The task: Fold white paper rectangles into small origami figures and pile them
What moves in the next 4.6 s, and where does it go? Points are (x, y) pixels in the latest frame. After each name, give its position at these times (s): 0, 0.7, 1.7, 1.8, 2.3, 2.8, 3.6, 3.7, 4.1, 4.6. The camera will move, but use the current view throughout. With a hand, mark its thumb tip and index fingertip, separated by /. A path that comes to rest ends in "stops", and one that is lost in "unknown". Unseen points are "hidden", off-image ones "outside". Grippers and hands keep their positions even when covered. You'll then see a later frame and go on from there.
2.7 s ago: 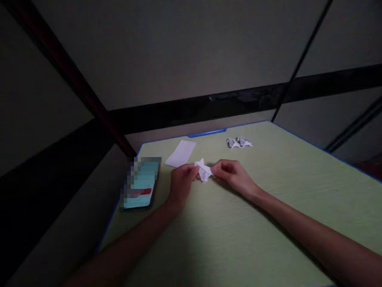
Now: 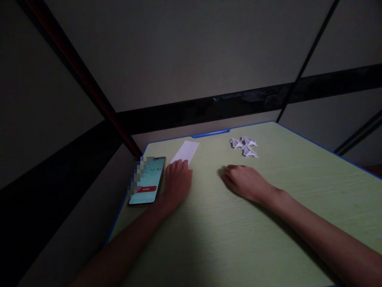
white paper rectangle: hidden hidden hidden hidden hidden (218, 182) (216, 161) (218, 161) (219, 162) (210, 173)
white paper rectangle: (185, 153) (207, 165) (214, 175) (215, 176) (215, 177) (211, 178) (190, 160) (188, 157) (182, 159) (181, 160)
left hand: (189, 171)/(188, 164) (205, 179)/(206, 166) (223, 184)/(213, 183) (224, 190)/(213, 184) (224, 193)/(212, 188) (216, 184)/(209, 183) (186, 169)/(185, 155) (197, 174)/(204, 163) (199, 167)/(203, 162) (202, 165)/(201, 164)
right hand: (223, 175)/(228, 182) (218, 181)/(216, 181) (212, 178)/(217, 191) (212, 181)/(220, 193) (213, 185)/(218, 197) (213, 182)/(218, 191) (226, 170)/(230, 177) (229, 168)/(233, 174) (232, 169)/(234, 174) (221, 175)/(230, 181)

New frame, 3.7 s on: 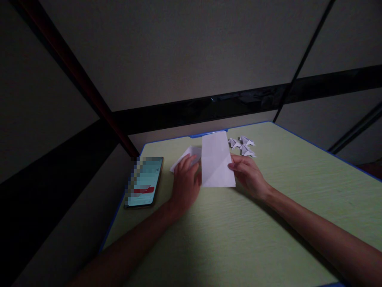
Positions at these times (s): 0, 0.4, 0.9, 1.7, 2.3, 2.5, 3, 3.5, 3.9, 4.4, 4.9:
white paper rectangle: (217, 160) (217, 161) (209, 173) (209, 172) (211, 166) (217, 171) (220, 176) (218, 176) (217, 175) stops
left hand: (196, 174)/(203, 163) (197, 167)/(202, 162) (201, 165)/(200, 164) (204, 169)/(201, 172) (210, 174)/(209, 168) (217, 182)/(217, 172) (202, 167)/(211, 175) (213, 176)/(211, 185) (212, 175)/(208, 185) (211, 174)/(203, 187) (209, 170)/(202, 185)
right hand: (228, 167)/(232, 173) (231, 169)/(233, 174) (220, 175)/(229, 180) (219, 181)/(217, 177) (220, 170)/(220, 171) (220, 167)/(222, 169) (219, 167)/(227, 171) (217, 167)/(226, 171) (215, 173)/(215, 171) (214, 171)/(214, 171) (219, 168)/(225, 169)

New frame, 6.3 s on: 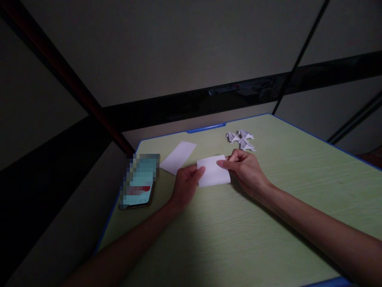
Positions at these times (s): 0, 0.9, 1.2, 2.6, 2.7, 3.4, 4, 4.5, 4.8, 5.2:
white paper rectangle: (213, 171) (218, 187) (217, 187) (206, 166) (204, 166) (203, 164) (208, 167) (217, 171) (218, 179) (208, 170)
left hand: (205, 168)/(198, 182) (212, 174)/(204, 187) (212, 175)/(206, 188) (195, 163)/(193, 176) (194, 162)/(192, 174) (195, 163)/(194, 172) (199, 164)/(194, 177) (214, 175)/(211, 178) (212, 173)/(208, 183) (200, 164)/(198, 175)
right hand: (218, 163)/(234, 165) (215, 172)/(220, 159) (216, 174)/(216, 165) (214, 164)/(229, 163) (214, 166)/(224, 165) (211, 168)/(209, 151) (216, 161)/(223, 166) (222, 155)/(221, 160) (217, 161)/(220, 167) (213, 163)/(218, 169)

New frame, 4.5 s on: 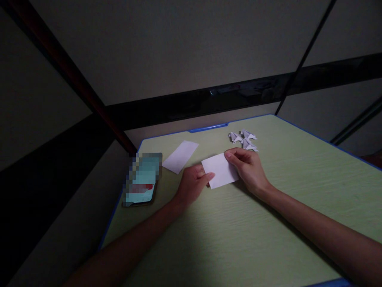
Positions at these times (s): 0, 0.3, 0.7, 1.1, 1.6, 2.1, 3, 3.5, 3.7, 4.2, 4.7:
white paper rectangle: (220, 171) (221, 179) (211, 170) (214, 190) (230, 199) (228, 187) (199, 171) (212, 165) (211, 163) (203, 158) (205, 159)
left hand: (217, 175)/(214, 177) (215, 172)/(211, 182) (203, 163)/(201, 174) (213, 173)/(211, 177) (215, 179)/(214, 188) (204, 165)/(207, 175) (189, 159)/(187, 170) (207, 165)/(204, 171) (206, 162)/(205, 168) (199, 159)/(197, 161) (204, 162)/(203, 159)
right hand: (225, 155)/(224, 160) (220, 160)/(223, 167) (216, 162)/(221, 168) (214, 176)/(223, 183) (220, 180)/(226, 184) (226, 171)/(229, 175) (236, 157)/(239, 164) (219, 163)/(229, 164) (219, 162)/(229, 164) (216, 174)/(211, 163) (217, 171)/(213, 167)

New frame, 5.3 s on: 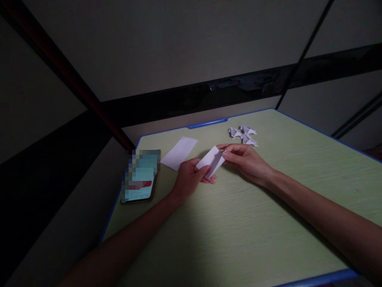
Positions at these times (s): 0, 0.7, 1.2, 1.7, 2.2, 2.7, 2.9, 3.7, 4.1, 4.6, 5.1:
white paper rectangle: (211, 162) (215, 158) (210, 159) (209, 160) (209, 161) (209, 161) (210, 160) (217, 166) (216, 170) (216, 170) (212, 167)
left hand: (213, 165)/(212, 169) (206, 157)/(207, 158) (208, 161)/(208, 166) (206, 161)/(200, 168) (204, 161)/(196, 169) (206, 160)/(197, 155) (206, 160)/(203, 157) (217, 174)/(218, 173) (219, 170)/(214, 181) (220, 172)/(213, 183) (215, 168)/(209, 180)
right hand: (221, 154)/(225, 157) (221, 152)/(223, 155) (216, 159)/(220, 163) (216, 158)/(222, 163) (215, 158)/(222, 163) (216, 158)/(223, 162) (216, 158)/(223, 162) (219, 157)/(234, 149) (214, 159)/(219, 158) (217, 157)/(216, 165) (214, 159)/(217, 159)

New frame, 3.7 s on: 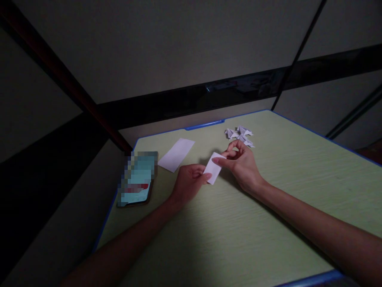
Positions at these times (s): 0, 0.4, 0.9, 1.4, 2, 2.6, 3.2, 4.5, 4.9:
white paper rectangle: (214, 168) (212, 172) (212, 172) (208, 169) (205, 167) (201, 162) (209, 168) (218, 170) (214, 185)
left hand: (213, 175)/(214, 175) (215, 172)/(210, 183) (216, 174)/(210, 185) (211, 170)/(205, 182) (211, 167)/(204, 179) (206, 164)/(206, 174) (204, 164)/(204, 168) (206, 163)/(202, 170) (206, 166)/(202, 176)
right hand: (215, 159)/(230, 151) (211, 161)/(215, 159) (213, 159)/(212, 167) (211, 161)/(213, 161) (209, 164)/(212, 174) (208, 167)/(211, 179) (214, 159)/(221, 166) (219, 158)/(230, 166) (209, 175)/(217, 182)

